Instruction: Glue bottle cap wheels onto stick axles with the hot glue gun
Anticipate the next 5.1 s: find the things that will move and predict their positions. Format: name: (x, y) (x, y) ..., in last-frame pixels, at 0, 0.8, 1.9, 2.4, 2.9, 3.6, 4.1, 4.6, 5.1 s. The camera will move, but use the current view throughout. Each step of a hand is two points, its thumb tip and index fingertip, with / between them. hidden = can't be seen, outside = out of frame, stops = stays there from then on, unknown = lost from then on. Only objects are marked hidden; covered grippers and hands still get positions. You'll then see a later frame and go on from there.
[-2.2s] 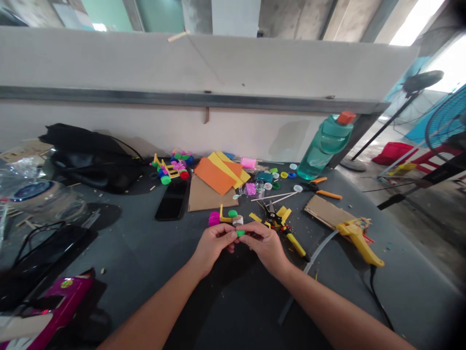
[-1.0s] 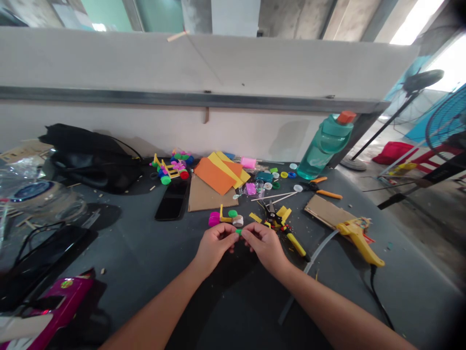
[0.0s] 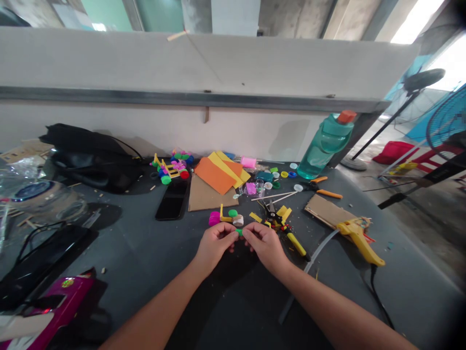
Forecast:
right hand: (243, 231)/(242, 237) (244, 231)/(243, 234) (243, 234)/(234, 227) (244, 235)/(234, 227) (241, 236)/(238, 229) stops

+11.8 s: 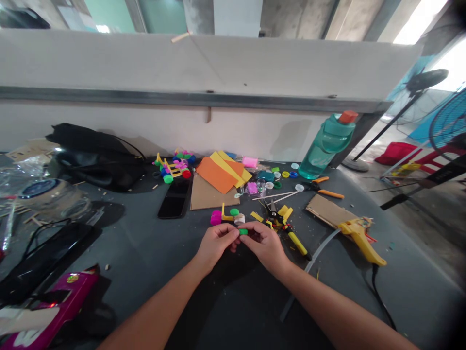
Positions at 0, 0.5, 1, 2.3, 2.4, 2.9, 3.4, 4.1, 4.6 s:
right hand: (242, 236)/(238, 229) (243, 233)/(243, 237) (245, 232)/(244, 231) (242, 235)/(240, 232) (242, 235)/(240, 232) (242, 236)/(240, 231) (242, 238)/(239, 232) (245, 229)/(244, 232) (243, 233)/(243, 236)

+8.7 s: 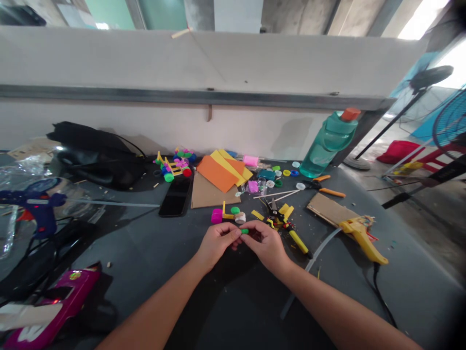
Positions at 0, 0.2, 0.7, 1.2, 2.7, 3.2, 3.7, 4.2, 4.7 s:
left hand: (243, 231)/(242, 238) (242, 229)/(241, 236) (241, 227)/(241, 234) (242, 230)/(241, 233) (241, 231)/(241, 224) (241, 229)/(240, 231) stops

